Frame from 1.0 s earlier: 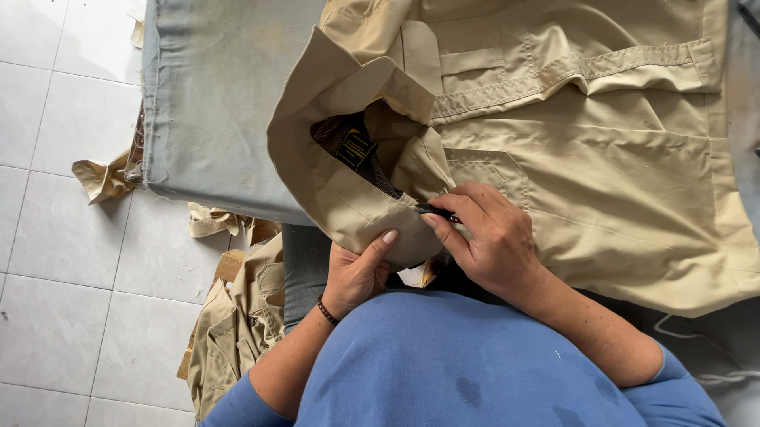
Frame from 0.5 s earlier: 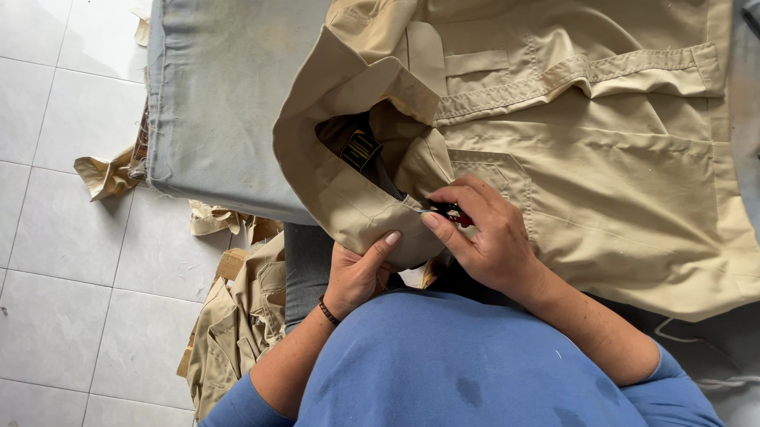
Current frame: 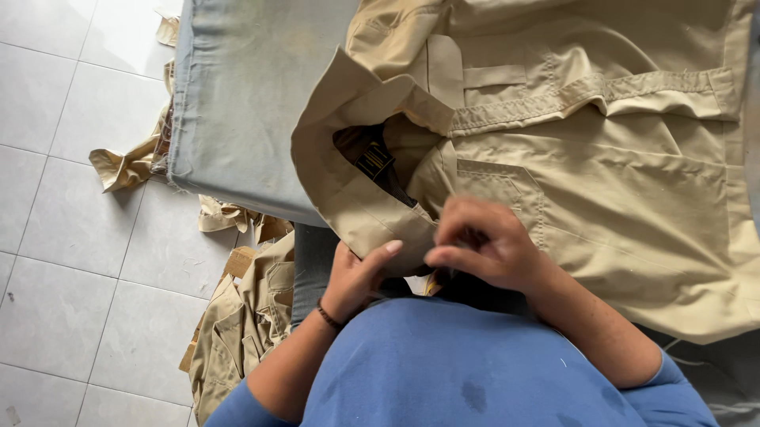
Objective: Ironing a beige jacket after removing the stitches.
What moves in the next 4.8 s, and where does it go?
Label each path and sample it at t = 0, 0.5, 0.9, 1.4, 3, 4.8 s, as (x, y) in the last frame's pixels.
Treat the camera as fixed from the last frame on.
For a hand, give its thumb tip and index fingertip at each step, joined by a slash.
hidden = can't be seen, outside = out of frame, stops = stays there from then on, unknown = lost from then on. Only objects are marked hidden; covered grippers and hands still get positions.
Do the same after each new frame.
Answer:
beige jacket: (534, 172) (531, 166) (532, 159) (548, 157) outside outside
black and red thread snips: (473, 238) (445, 118) (524, 40) (545, 37) hidden outside
left hand: (399, 245)/(395, 233) (334, 150)/(310, 118) (349, 129)/(366, 124) (372, 130)/(384, 121) (519, 211)/(541, 120) outside
right hand: (431, 272)/(436, 256) (419, 129)/(434, 97) (471, 43)/(484, 55) (493, 39)/(508, 54) unknown

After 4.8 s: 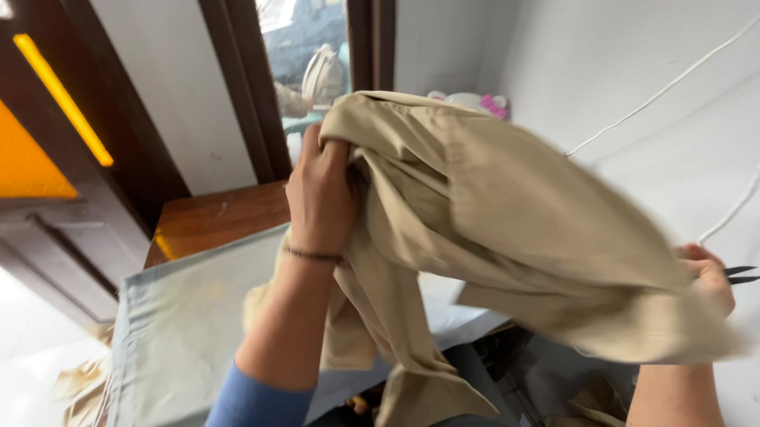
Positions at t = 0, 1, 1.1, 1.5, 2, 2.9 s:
beige jacket: (457, 225) (318, 287) (318, 287) (318, 287) (332, 285) (339, 283)
black and red thread snips: (731, 275) (407, 263) (401, 270) (374, 305) (417, 361) (450, 296)
right hand: (710, 283)/(696, 262) (383, 277)/(379, 275) (375, 289)/(372, 285) (357, 324)/(357, 324) (395, 379)/(404, 377) (433, 304)/(435, 303)

